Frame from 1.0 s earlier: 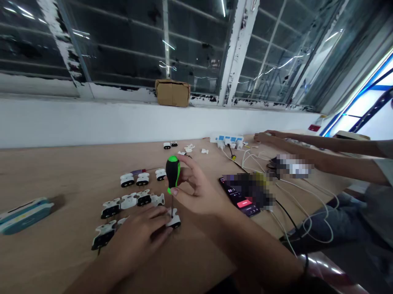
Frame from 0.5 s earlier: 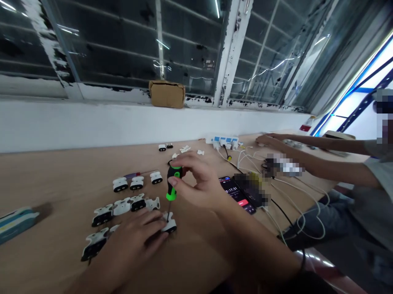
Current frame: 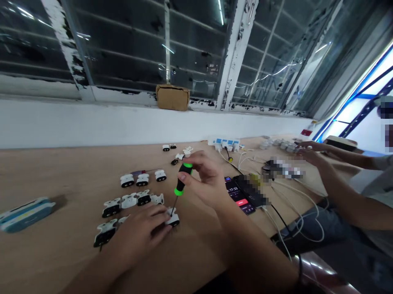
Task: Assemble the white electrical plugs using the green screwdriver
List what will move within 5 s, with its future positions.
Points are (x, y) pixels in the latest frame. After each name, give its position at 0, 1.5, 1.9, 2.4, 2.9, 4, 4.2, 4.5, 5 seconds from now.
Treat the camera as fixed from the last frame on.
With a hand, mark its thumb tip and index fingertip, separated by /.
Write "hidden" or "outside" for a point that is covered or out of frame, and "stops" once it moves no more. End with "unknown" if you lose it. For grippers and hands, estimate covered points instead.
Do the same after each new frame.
green and black screwdriver: (181, 183) (180, 181) (175, 184) (176, 186) (174, 187) (175, 188) (172, 187) (187, 170) (195, 178)
white electrical plug with black base: (173, 218) (174, 217) (173, 220) (174, 219) (173, 220) (172, 220) (173, 219) (172, 222) (176, 174)
left hand: (169, 222)/(173, 221) (168, 223)/(172, 222) (169, 224)/(172, 226) (169, 225)/(171, 227) (169, 225)/(172, 229) (166, 225)/(172, 227) (165, 224)/(173, 226) (164, 229)/(172, 225) (169, 180)/(173, 180)
right hand: (180, 174)/(183, 163) (176, 180)/(179, 164) (178, 182)/(177, 164) (182, 179)/(181, 166) (186, 177)/(180, 168) (178, 192)/(182, 178) (174, 192)/(173, 178) (193, 162)/(196, 151) (187, 175)/(187, 171)

